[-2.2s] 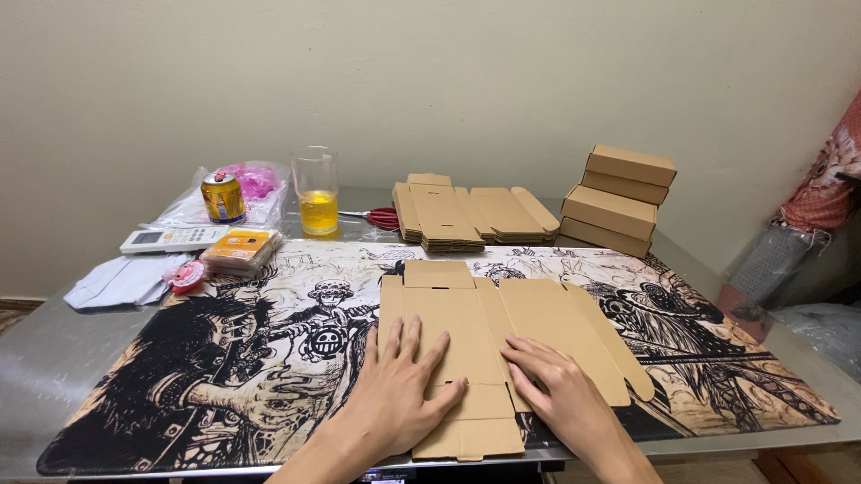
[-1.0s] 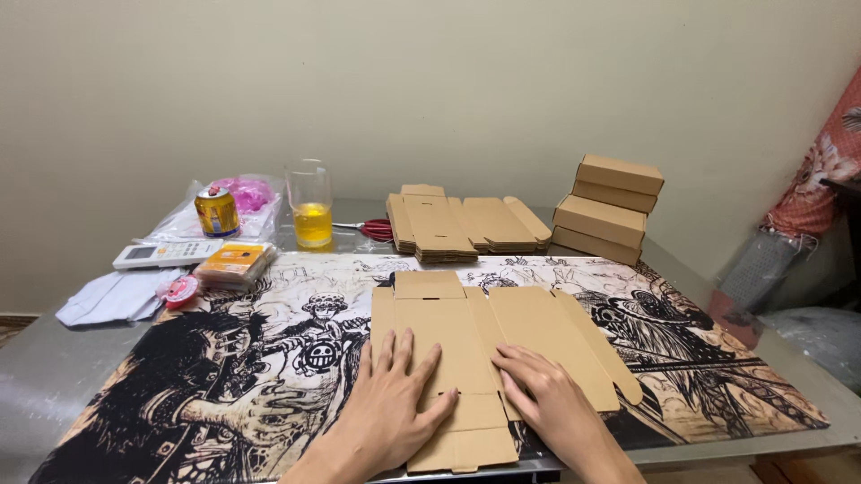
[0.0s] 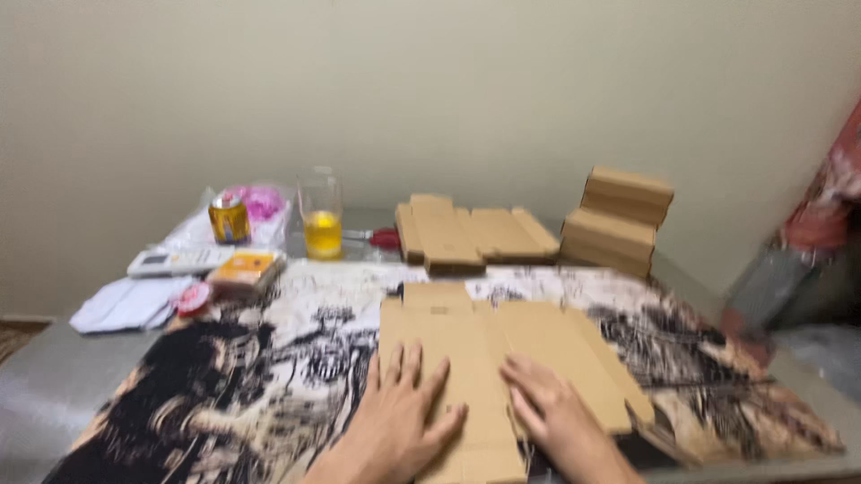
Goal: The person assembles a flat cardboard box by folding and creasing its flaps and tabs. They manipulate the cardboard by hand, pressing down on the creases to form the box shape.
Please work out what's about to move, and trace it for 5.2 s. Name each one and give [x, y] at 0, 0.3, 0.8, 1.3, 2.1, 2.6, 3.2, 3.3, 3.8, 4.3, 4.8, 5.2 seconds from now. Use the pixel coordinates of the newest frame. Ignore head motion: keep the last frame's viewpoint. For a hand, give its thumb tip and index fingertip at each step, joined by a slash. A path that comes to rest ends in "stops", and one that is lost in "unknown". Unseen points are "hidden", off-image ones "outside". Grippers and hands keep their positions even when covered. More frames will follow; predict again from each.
left hand: [463, 414]/[445, 361] [465, 412]/[445, 359] [451, 407]/[438, 353] [419, 407]/[416, 350] [421, 397]/[418, 347] [423, 398]/[421, 351] [422, 385]/[403, 350] [422, 386]/[406, 349] [391, 384]/[425, 341] [361, 371]/[428, 328] [390, 410]/[441, 377] [415, 430]/[453, 390]
right hand: [509, 401]/[497, 371] [509, 400]/[499, 365] [568, 393]/[571, 352] [614, 405]/[605, 360] [567, 388]/[565, 357] [525, 398]/[511, 364] [521, 396]/[513, 363] [521, 395]/[514, 363] [511, 406]/[503, 373] [514, 404]/[506, 369] stops

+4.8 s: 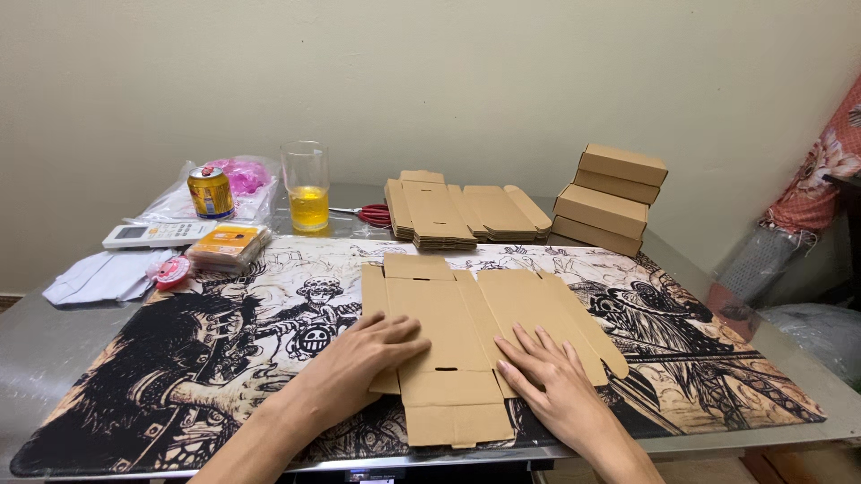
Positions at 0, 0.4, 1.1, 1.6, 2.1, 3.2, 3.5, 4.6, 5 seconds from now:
flat brown cardboard box blank: [480, 335] [480, 335] [471, 329] [471, 331] [471, 331] [467, 341] [464, 342] [463, 336] [463, 335]
left hand: [379, 377]/[430, 344] [404, 396]/[442, 357] [320, 375]/[371, 343] [469, 412]/[471, 370] [465, 418]/[472, 374] [471, 372]/[459, 381] [456, 316]/[452, 318] [447, 305]/[440, 286] [442, 302]/[428, 281]
right hand: [504, 370]/[494, 340] [507, 367]/[499, 341] [506, 372]/[500, 345] [505, 369]/[508, 375] [493, 386]/[486, 367] [468, 330]/[466, 308] [460, 309]/[455, 294] [481, 300]/[487, 282] [501, 299]/[515, 287]

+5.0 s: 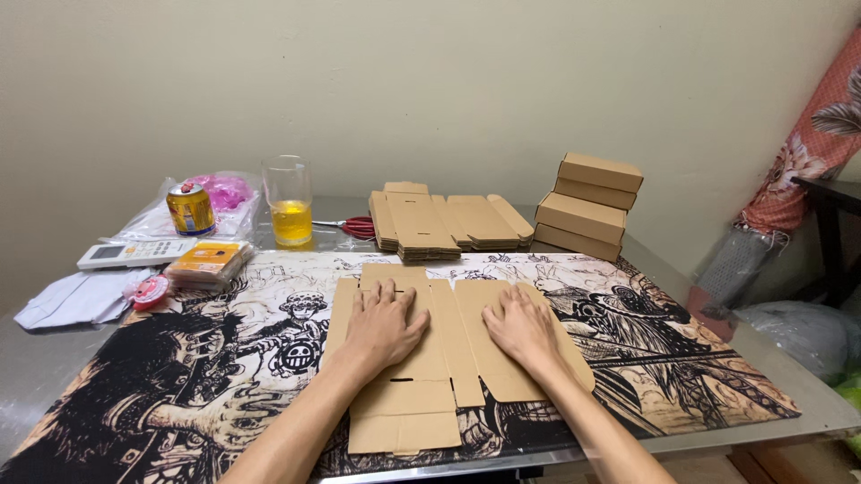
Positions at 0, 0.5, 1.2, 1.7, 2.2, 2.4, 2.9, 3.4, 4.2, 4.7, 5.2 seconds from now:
left hand: [427, 312]/[414, 292] [426, 310]/[413, 291] [422, 307]/[412, 289] [438, 318]/[427, 295] [447, 325]/[441, 301] [448, 330]/[444, 307] [449, 330]/[446, 308] [459, 338]/[449, 310] [468, 375]/[456, 317] [474, 374]/[461, 322] [474, 379]/[465, 325]
right hand: [487, 307]/[501, 295] [506, 308]/[512, 298] [509, 307]/[523, 293] [512, 308]/[520, 293] [524, 311]/[521, 302] [532, 313]/[518, 301] [537, 317]/[522, 303] [539, 336]/[518, 305] [550, 357]/[541, 329] [572, 369]/[554, 324] [574, 370]/[560, 326]

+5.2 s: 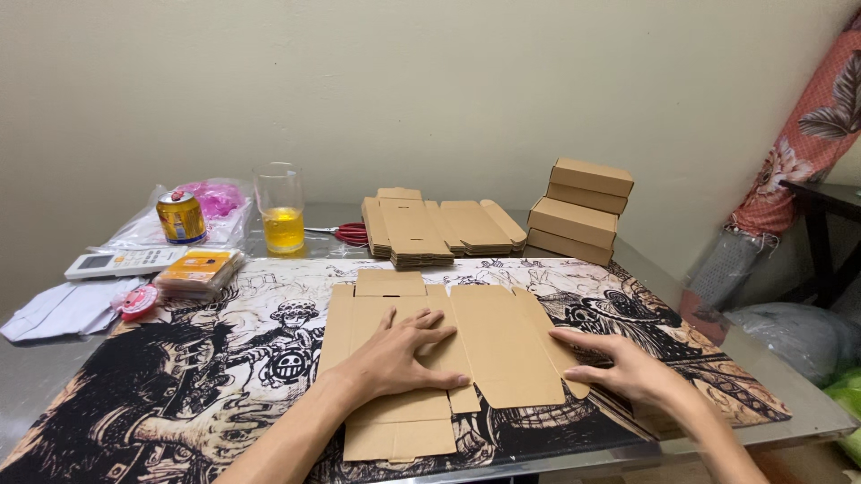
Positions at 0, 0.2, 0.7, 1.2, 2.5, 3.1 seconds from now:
flat brown cardboard box blank: [444, 352] [444, 352] [444, 352] [443, 352] [485, 353] [485, 352]
left hand: [465, 385]/[456, 331] [465, 386]/[456, 329] [478, 384]/[458, 327] [478, 384]/[458, 328] [462, 364]/[447, 316] [460, 363]/[447, 317]
right hand: [566, 375]/[552, 331] [545, 381]/[534, 329] [531, 380]/[522, 326] [533, 381]/[520, 324] [486, 382]/[479, 322] [457, 315]/[473, 299]

